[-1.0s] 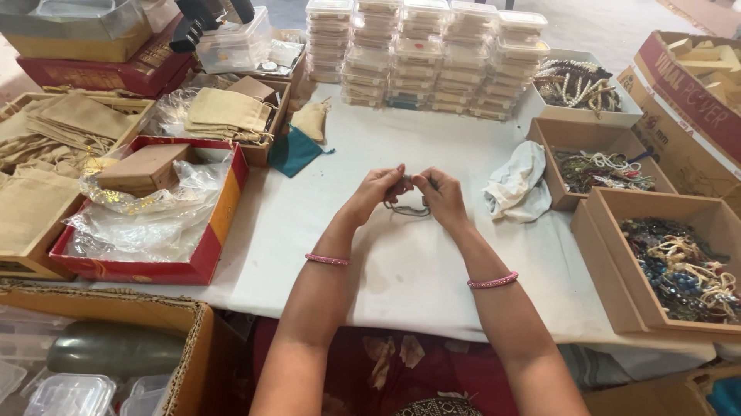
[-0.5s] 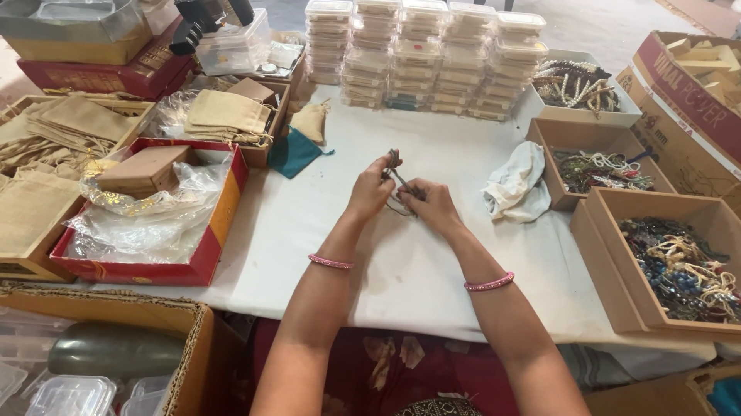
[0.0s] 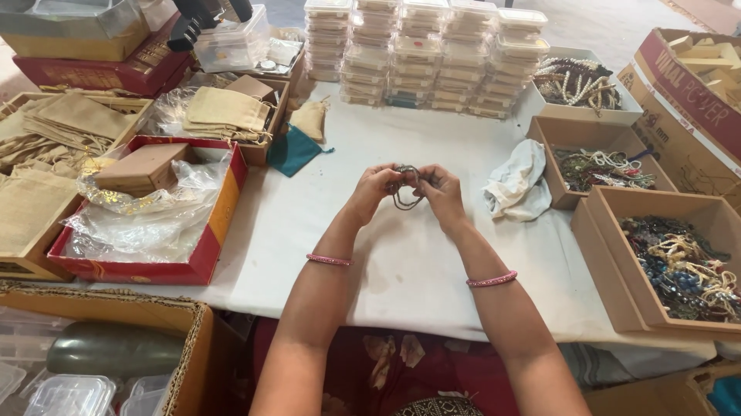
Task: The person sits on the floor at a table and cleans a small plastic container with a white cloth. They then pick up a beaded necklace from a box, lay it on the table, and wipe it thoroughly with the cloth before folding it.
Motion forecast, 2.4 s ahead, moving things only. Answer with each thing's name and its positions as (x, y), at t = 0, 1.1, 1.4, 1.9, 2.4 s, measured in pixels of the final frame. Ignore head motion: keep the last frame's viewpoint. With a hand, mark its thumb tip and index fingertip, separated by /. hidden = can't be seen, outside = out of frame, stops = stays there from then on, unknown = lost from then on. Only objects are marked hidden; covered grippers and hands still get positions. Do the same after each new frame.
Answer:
left hand: (396, 173)/(409, 174) (410, 186)/(401, 183) (407, 183)/(405, 180) (409, 180)/(409, 176) (415, 189)/(410, 190)

